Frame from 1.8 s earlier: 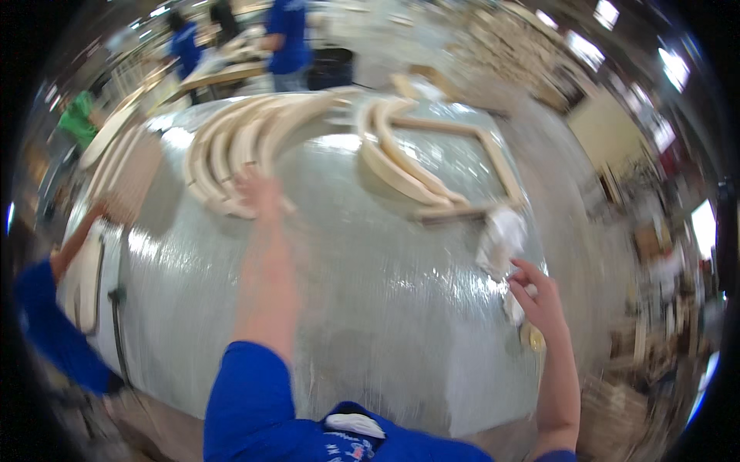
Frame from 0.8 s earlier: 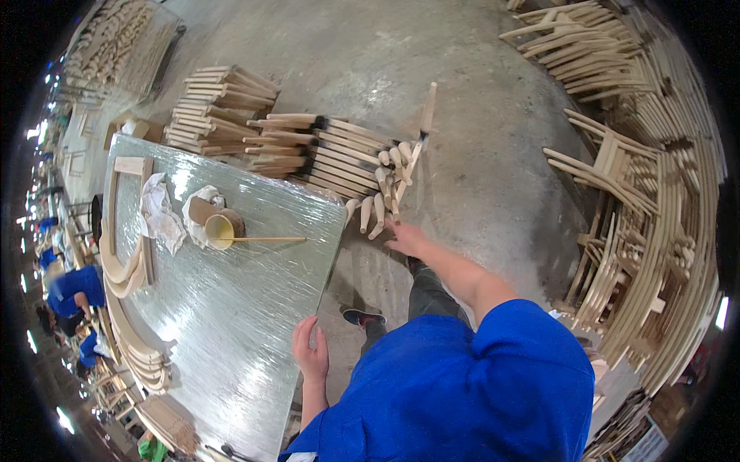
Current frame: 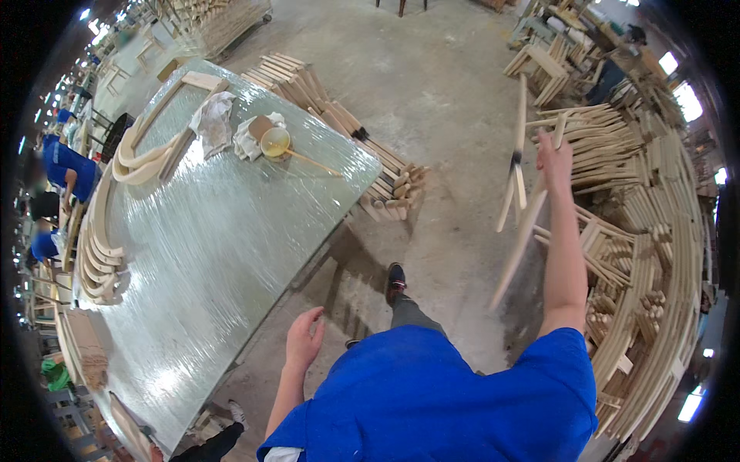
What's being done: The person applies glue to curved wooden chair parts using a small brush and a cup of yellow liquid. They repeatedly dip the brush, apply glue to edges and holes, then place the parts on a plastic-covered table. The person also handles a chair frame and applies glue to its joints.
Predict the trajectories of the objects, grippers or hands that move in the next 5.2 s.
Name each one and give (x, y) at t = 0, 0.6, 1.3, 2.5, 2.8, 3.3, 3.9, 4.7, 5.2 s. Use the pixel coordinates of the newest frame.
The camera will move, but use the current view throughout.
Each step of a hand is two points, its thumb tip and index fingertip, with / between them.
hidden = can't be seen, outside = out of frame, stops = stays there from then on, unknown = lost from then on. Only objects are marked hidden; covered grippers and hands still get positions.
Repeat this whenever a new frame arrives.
H-shaped wooden chair leg frame: (530, 185) (389, 233) (214, 266) (213, 265) (204, 262) stops
U-shaped wooden chair leg frame: (203, 81) (203, 81) (203, 81) (67, 82) (66, 163) (177, 267) (174, 258) stops
glue cup with brown tab: (275, 142) (275, 142) (275, 142) (275, 142) (275, 142) (275, 142) (275, 142) (295, 152) (186, 323)
thin wooden glue brush: (312, 162) (312, 162) (312, 162) (312, 162) (312, 162) (312, 162) (312, 162) (324, 125) (170, 295)
left hand: (323, 323)/(321, 310) (298, 341)/(255, 313) (226, 359)/(209, 357) (226, 349)/(207, 347) (142, 378)/(141, 363) (216, 372)/(201, 369) (224, 229)/(220, 221) (274, 147)/(280, 149) (176, 333)/(179, 322)

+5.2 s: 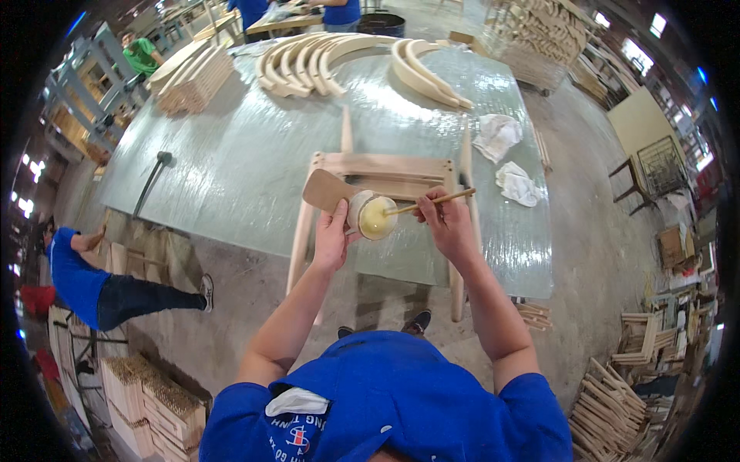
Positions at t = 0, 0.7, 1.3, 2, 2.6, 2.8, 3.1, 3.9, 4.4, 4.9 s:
glue cup with brown tab: (372, 215) (298, 277) (285, 204) (302, 170) (317, 153) (318, 153) (306, 163) (291, 205) stops
thin wooden glue brush: (430, 202) (323, 247) (327, 174) (353, 151) (364, 136) (362, 119) (356, 111) (336, 117) (329, 111) (326, 122)
left hand: (344, 204)/(351, 200) (276, 270)/(287, 270) (256, 207)/(261, 201) (278, 175)/(284, 172) (298, 160)/(304, 160) (300, 158)/(304, 160) (289, 171)/(292, 171) (276, 216)/(281, 214) stops
right hand: (419, 202)/(419, 205) (321, 253)/(323, 252) (323, 178)/(325, 184) (359, 149)/(357, 151) (370, 133)/(368, 138) (365, 116)/(364, 123) (354, 110)/(355, 118) (332, 121)/(338, 122) (326, 117)/(333, 119) (325, 127)/(332, 128)

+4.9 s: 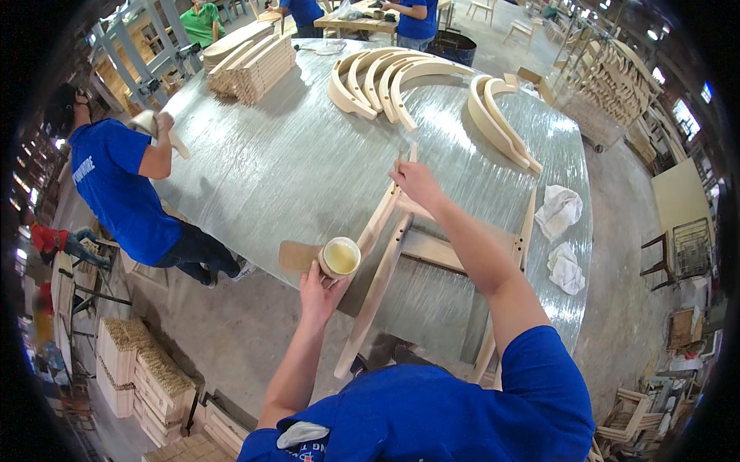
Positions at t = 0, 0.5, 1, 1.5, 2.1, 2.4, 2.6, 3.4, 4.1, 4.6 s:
glue cup with brown tab: (340, 258) (357, 227) (366, 235) (384, 228) (351, 251) (348, 256) (346, 259) (352, 258) (415, 264) (477, 260)
thin wooden glue brush: (398, 169) (420, 217) (429, 236) (437, 234) (424, 219) (421, 212) (417, 212) (406, 217) (481, 270) (537, 274)
left hand: (316, 261)/(324, 257) (327, 228)/(328, 216) (339, 236)/(342, 227) (358, 228)/(362, 225) (327, 254)/(332, 251) (324, 260)/(330, 257) (322, 263)/(328, 259) (325, 262)/(330, 256) (386, 260)/(387, 245) (454, 261)/(453, 252)
right hand: (395, 171)/(401, 173) (418, 211)/(417, 217) (434, 231)/(432, 232) (443, 228)/(441, 236) (420, 219)/(425, 220) (417, 212)/(421, 211) (412, 215)/(415, 215) (401, 219)/(407, 222) (475, 265)/(475, 271) (540, 272)/(539, 269)

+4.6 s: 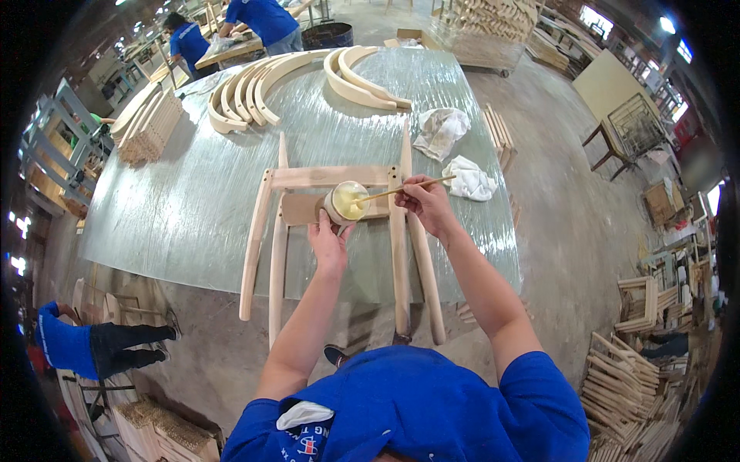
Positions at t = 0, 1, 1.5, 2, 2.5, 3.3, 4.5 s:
glue cup with brown tab: (347, 202) (366, 186) (361, 200) (347, 216) (352, 216) (379, 187) (368, 204)
thin wooden glue brush: (407, 188) (423, 148) (416, 144) (398, 148) (395, 142) (427, 154) (444, 169)
left hand: (322, 210)/(324, 204) (347, 193)/(349, 192) (343, 208)/(345, 205) (330, 226)/(331, 223) (334, 225)/(333, 222) (354, 194)/(350, 186) (349, 212)/(348, 209)
right hand: (408, 184)/(407, 183) (419, 147)/(422, 151) (409, 146)/(414, 147) (394, 146)/(400, 146) (392, 147)/(397, 147) (418, 152)/(421, 160) (441, 166)/(443, 167)

